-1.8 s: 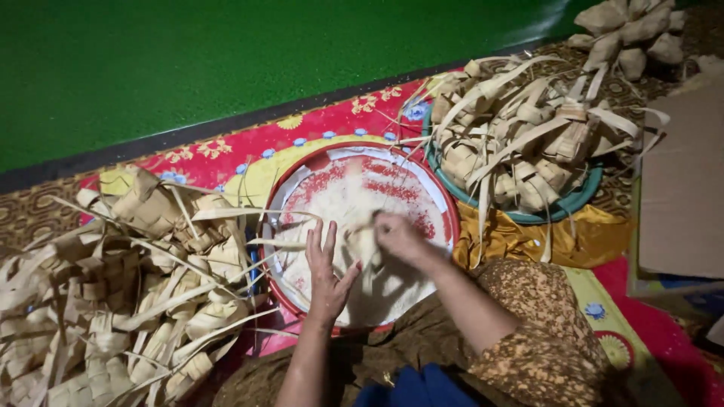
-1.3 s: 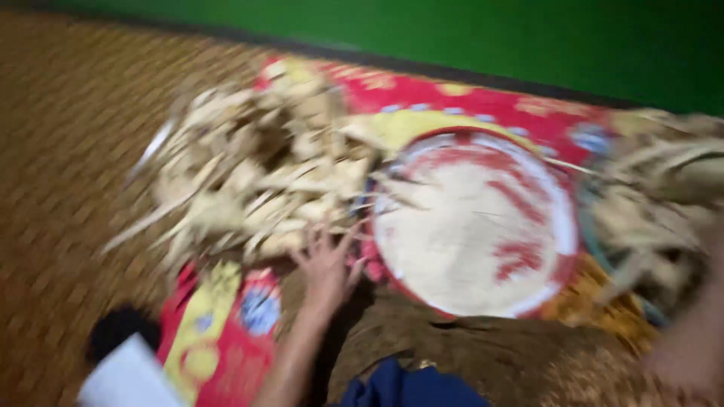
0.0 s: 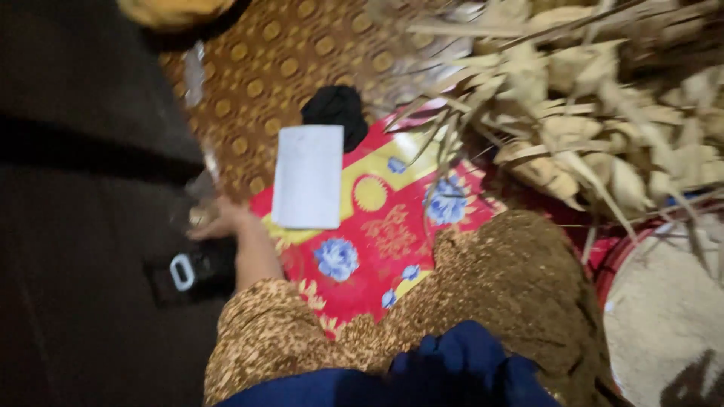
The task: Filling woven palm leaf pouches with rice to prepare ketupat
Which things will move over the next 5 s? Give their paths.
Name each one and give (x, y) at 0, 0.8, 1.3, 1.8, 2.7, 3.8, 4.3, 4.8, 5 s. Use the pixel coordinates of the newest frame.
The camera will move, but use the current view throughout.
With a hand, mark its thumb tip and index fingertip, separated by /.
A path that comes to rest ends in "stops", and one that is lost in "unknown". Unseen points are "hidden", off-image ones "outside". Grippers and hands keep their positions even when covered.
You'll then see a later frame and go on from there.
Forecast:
glass cup of coffee: (200, 215) (353, 195) (485, 232) (507, 253) (520, 261) outside outside (539, 324) (463, 280)
dark spoon: hidden (383, 195) (520, 255) (538, 264) (649, 327) (662, 341) (667, 336) (561, 331) (508, 329)
left hand: (216, 196)/(188, 231) (380, 209)/(346, 171) (507, 269)/(487, 199) (522, 288)/(514, 221) (530, 299)/(529, 220) outside unknown
right hand: (552, 364)/(540, 368) (497, 262)/(490, 235) (516, 285)/(510, 268) (534, 284)/(533, 276) outside outside/(715, 362) outside unknown

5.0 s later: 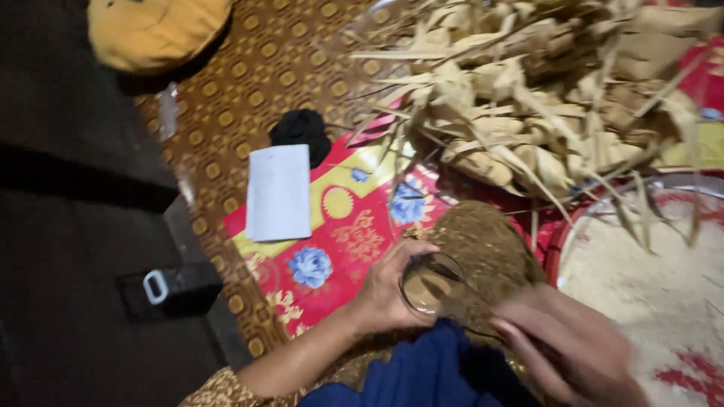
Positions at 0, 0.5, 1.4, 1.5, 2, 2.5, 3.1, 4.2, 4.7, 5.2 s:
glass cup of coffee: (431, 284) (207, 219) hidden hidden hidden hidden hidden hidden hidden hidden
woven palm leaf pouch: (662, 47) (662, 47) (662, 47) (662, 47) (662, 47) (662, 47) (700, 25) (648, 231) (650, 220) (671, 232)
left hand: (439, 314)/(432, 249) (229, 211)/(196, 209) (291, 224)/(274, 212) (332, 175)/(306, 160) (646, 183)/(639, 157) (665, 207)/(670, 167) (659, 215)/(672, 190) (655, 262)/(635, 199) (660, 246)/(633, 192) (668, 259)/(659, 204)
right hand: (508, 335)/(501, 319) (544, 287)/(543, 268) (705, 366)/(703, 349) (631, 342)/(638, 325) (625, 302)/(634, 288) (698, 77)/(706, 65) (722, 16)/outside (587, 346)/(579, 337) (584, 352)/(582, 344) (582, 340)/(579, 331)

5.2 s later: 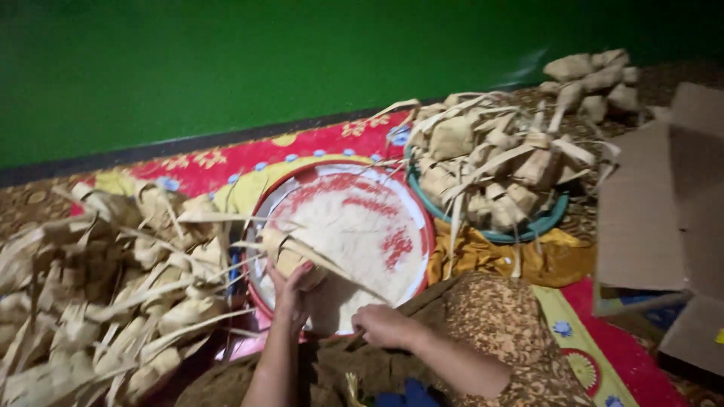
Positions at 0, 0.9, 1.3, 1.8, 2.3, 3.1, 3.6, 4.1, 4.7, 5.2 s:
woven palm leaf pouch: (292, 258) (321, 269) (331, 269) (331, 263) (329, 265) (327, 265) (321, 272) (283, 264) (268, 264) (318, 267)
left hand: (307, 271)/(273, 254) (351, 295)/(309, 252) (357, 298)/(323, 256) (358, 284)/(329, 241) (345, 267)/(328, 243) (352, 294)/(332, 248) (344, 299)/(322, 250) (301, 286)/(271, 243) (287, 284)/(249, 243) (336, 289)/(304, 246)
right hand: (370, 334)/(363, 334) (330, 276)/(323, 240) (329, 257)/(324, 236) (348, 260)/(345, 255) (350, 273)/(341, 270) (336, 247)/(321, 243) (388, 233)/(381, 231) (325, 344)/(332, 340) (331, 281)/(327, 271) (343, 264)/(335, 257)

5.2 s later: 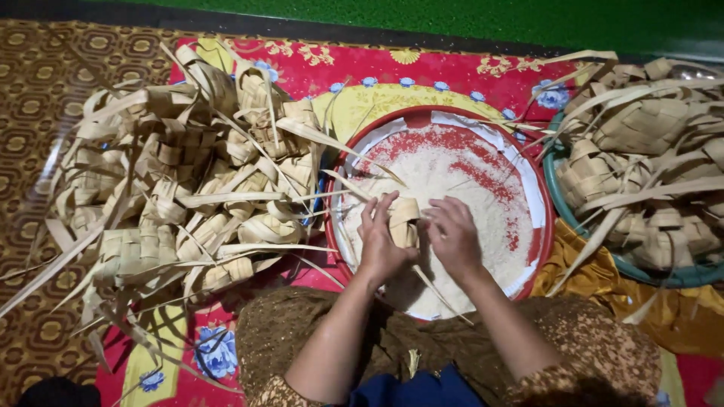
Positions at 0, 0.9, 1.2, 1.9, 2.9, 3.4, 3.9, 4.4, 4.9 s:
woven palm leaf pouch: (403, 222) (410, 241) (410, 241) (404, 245) (405, 244) (404, 243) (405, 248) (406, 242) (405, 242)
left hand: (417, 252)/(397, 195) (431, 274)/(427, 217) (427, 273)/(419, 216) (428, 272)/(422, 216) (427, 272)/(418, 214) stops
right hand: (428, 227)/(423, 216) (432, 276)/(429, 274) (440, 313)/(433, 302) (495, 229)/(489, 234) (512, 179)/(475, 178) (465, 210)/(443, 209) (489, 173)/(469, 186) (475, 250)/(472, 258) (477, 200)/(456, 197)

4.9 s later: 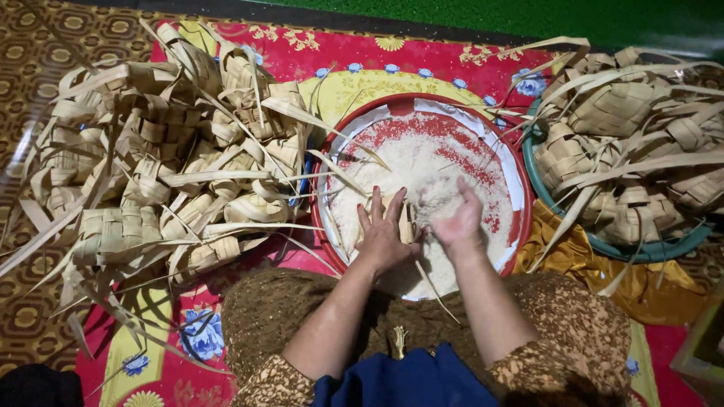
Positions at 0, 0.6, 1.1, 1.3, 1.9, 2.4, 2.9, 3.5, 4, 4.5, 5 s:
right hand: (465, 182)/(445, 179) (493, 153)/(461, 155) (446, 188)/(430, 187) (461, 169)/(443, 167) (467, 135)/(437, 144) (383, 187)/(379, 180) (482, 201)/(476, 193) (479, 164)/(461, 163) (422, 191)/(423, 192) (444, 194)/(436, 187) (424, 200)/(424, 189)

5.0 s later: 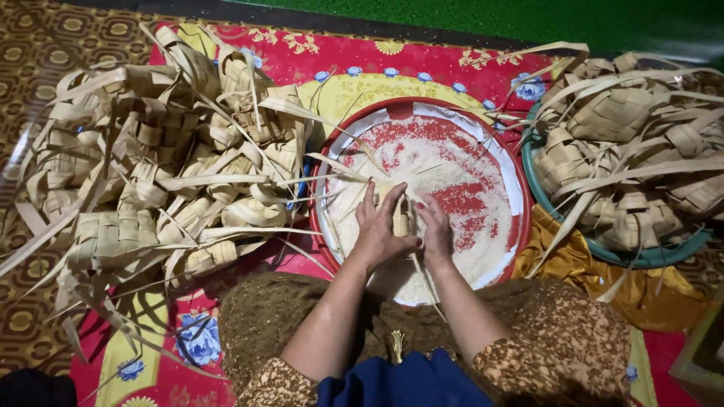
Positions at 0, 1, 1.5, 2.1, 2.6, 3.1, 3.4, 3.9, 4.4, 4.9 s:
left hand: (419, 242)/(405, 185) (418, 238)/(402, 186) (421, 238)/(403, 185) (416, 239)/(404, 187) (416, 238)/(404, 185) (409, 235)/(392, 178) (410, 236)/(392, 178) (417, 236)/(399, 178) (423, 236)/(407, 183) (420, 239)/(401, 185)
right hand: (422, 202)/(423, 192) (473, 150)/(446, 156) (432, 208)/(423, 194) (489, 127)/(469, 134) (405, 224)/(400, 207) (404, 289)/(388, 281) (425, 229)/(427, 218) (433, 209)/(446, 192) (468, 164)/(452, 157) (407, 201)/(402, 208)

